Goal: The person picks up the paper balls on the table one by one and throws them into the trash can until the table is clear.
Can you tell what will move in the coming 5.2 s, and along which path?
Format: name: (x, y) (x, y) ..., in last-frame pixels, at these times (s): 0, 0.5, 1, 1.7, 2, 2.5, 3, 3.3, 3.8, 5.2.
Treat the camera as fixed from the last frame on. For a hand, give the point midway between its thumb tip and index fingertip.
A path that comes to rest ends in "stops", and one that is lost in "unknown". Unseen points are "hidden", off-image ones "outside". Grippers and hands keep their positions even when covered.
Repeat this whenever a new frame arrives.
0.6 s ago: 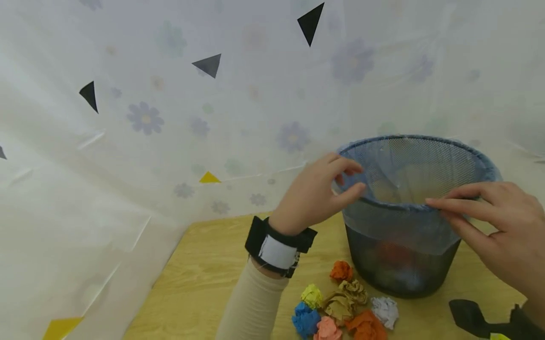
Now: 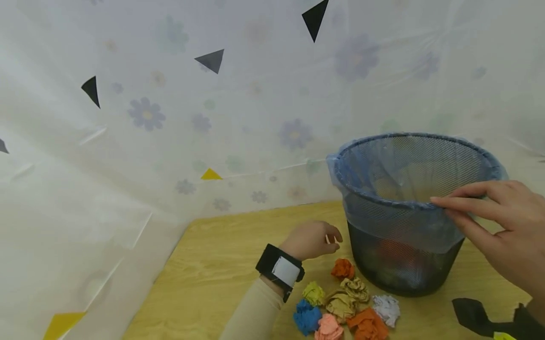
small orange paper ball: (343, 269) (346, 268) (345, 269) (325, 235) (319, 219) (321, 201) (320, 184) (326, 172) (362, 149) hidden
left hand: (343, 247) (350, 274) (349, 275) (334, 238) (329, 221) (330, 200) (329, 183) (336, 171) (373, 146) (419, 141)

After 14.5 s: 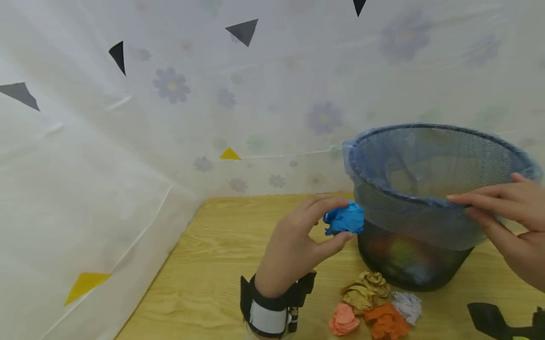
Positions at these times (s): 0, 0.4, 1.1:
blue paper ball: (345, 219) (357, 208) (387, 158)
left hand: (353, 219) (361, 208) (393, 161)
right hand: (459, 194) (461, 202) (462, 207)

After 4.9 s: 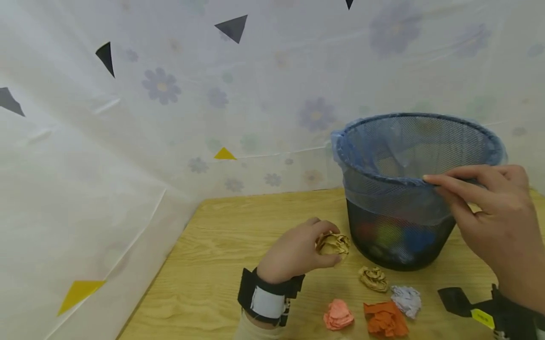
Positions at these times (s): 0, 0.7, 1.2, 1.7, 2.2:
large tan paper ball: (333, 245) (348, 232) (363, 215) (374, 207) (385, 166)
left hand: (344, 247) (358, 229) (371, 212) (380, 203) (389, 167)

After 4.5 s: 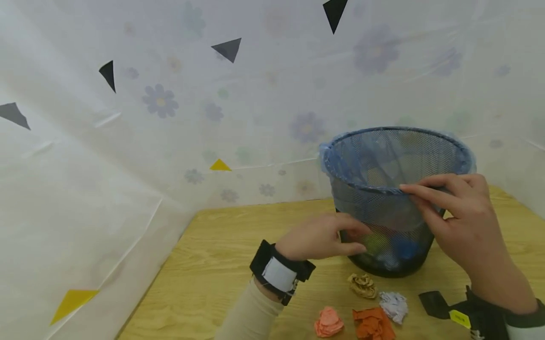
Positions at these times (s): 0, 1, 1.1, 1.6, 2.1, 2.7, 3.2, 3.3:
small tan paper ball: (362, 285) (358, 284) (357, 284) (353, 281) (345, 245) (328, 209) (355, 177) (360, 172)
left hand: (373, 249) (363, 291) (360, 290) (358, 288) (356, 249) (342, 208) (363, 177) (367, 174)

